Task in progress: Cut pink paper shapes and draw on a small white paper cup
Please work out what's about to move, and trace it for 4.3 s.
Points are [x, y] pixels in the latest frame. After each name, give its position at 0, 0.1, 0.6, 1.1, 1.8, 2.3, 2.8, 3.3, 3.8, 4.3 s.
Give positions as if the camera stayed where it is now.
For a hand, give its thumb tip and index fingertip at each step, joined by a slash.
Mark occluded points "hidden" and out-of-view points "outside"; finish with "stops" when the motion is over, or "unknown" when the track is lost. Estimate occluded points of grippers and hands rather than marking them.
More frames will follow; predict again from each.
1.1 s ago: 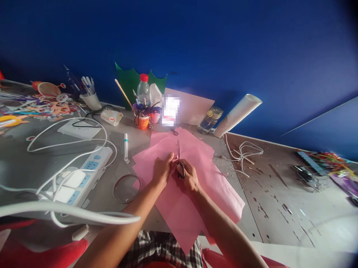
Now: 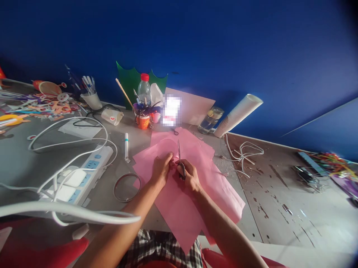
black-handled scissors: [180, 162] [180, 162] [199, 153] [191, 154] [181, 157] [188, 167] [182, 175] stops
large pink paper sheet: [219, 190] [219, 190] [219, 190] [219, 190] [219, 190] [219, 190] [212, 196] [201, 200] [201, 205] [201, 206]
left hand: [173, 153]/[171, 158] [174, 153]/[171, 158] [174, 154]/[171, 159] [167, 151]/[163, 154] [172, 152]/[167, 153] [170, 151]/[165, 152] [172, 152]/[168, 155] [178, 159]/[173, 162] [180, 160]/[175, 161] [182, 161]/[177, 158]
right hand: [177, 165]/[176, 165] [177, 164]/[176, 165] [191, 155]/[193, 152] [191, 159]/[192, 153] [180, 155]/[181, 150] [187, 168]/[188, 166] [191, 167]/[192, 159] [200, 178]/[195, 173] [205, 164]/[199, 166] [199, 162]/[200, 160]

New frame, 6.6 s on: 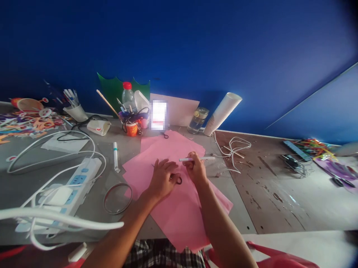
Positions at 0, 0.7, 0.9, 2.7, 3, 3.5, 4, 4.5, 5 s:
thin white pen: [195, 159] [190, 162] [192, 160] [194, 160] [193, 161] [185, 162] [184, 161] [196, 154] [196, 159]
left hand: [177, 174]/[179, 168] [180, 170]/[181, 170] [175, 169]/[177, 174] [172, 170]/[174, 158] [172, 171]/[175, 155] [172, 173]/[177, 156] [172, 171]/[174, 154] [177, 176]/[176, 177] [177, 177]/[175, 178]

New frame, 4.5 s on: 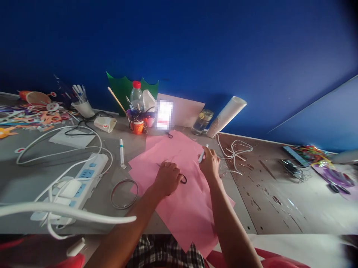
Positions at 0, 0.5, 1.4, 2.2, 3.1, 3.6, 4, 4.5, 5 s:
translucent white glue tube: hidden hidden hidden hidden [190, 126] [181, 161] [186, 162] [189, 162] [186, 160]
left hand: [181, 174]/[179, 175] [181, 176]/[179, 177] [180, 176]/[180, 176] [180, 177]/[182, 176] [179, 170]/[183, 163] [178, 167]/[179, 164] [180, 167]/[177, 173] [183, 163]/[177, 177] [181, 166]/[179, 163]
right hand: [202, 156]/[202, 148] [208, 160]/[204, 150] [186, 158]/[181, 154] [179, 130]/[176, 128] [194, 131]/[190, 130] [187, 151]/[183, 157] [193, 152]/[187, 159] [198, 154]/[189, 159] [195, 152]/[188, 155]

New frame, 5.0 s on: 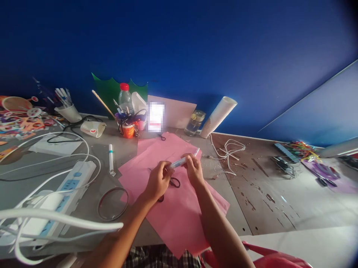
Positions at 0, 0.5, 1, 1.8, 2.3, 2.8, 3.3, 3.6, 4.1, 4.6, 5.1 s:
translucent white glue tube: [178, 163] [180, 162] [180, 162] [216, 153] [198, 155] [190, 158] [171, 164] [169, 164] [171, 166] [166, 165] [166, 165]
left hand: [173, 170]/[171, 167] [172, 167]/[173, 173] [171, 163]/[173, 174] [171, 164]/[168, 181] [177, 181]/[177, 179] [172, 170]/[173, 167] [173, 165]/[174, 162] [169, 162]/[167, 160] [172, 165]/[170, 163] [169, 162]/[167, 162] [169, 162]/[167, 163]
right hand: [187, 155]/[181, 158] [179, 164]/[176, 164] unknown

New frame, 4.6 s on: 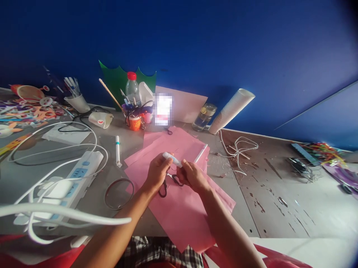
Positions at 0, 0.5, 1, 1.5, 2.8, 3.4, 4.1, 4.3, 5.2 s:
translucent white glue tube: [172, 159] [172, 159] [173, 160] [201, 152] [184, 159] [186, 157] stops
left hand: [176, 157]/[173, 156] [175, 157]/[173, 157] [176, 158]/[174, 157] [177, 163]/[177, 156] [167, 170]/[175, 163] [167, 170]/[175, 162] [167, 170]/[175, 165] stops
right hand: [182, 157]/[180, 171] [181, 158]/[179, 170] [184, 156]/[177, 169] [200, 153]/[198, 151] [181, 161]/[185, 166] [183, 158]/[186, 163] [181, 158]/[185, 162] [185, 158]/[190, 162] [184, 158]/[190, 162]

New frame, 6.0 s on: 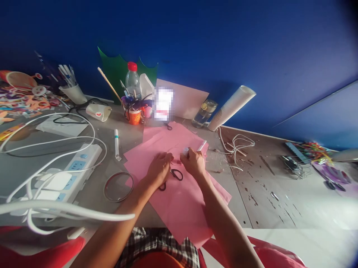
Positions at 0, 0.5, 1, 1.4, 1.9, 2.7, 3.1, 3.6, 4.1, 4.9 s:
translucent white glue tube: [185, 151] [183, 151] [189, 149] [196, 147] [193, 151] [184, 152] [190, 150] [174, 153] stops
left hand: [167, 164]/[174, 161] [167, 164]/[174, 160] [167, 164]/[173, 159] [171, 155]/[173, 150] [168, 152]/[171, 148] [172, 150]/[175, 153] [173, 153]/[173, 152] [177, 153]/[176, 153] [174, 150]/[169, 155] [174, 150]/[168, 157]

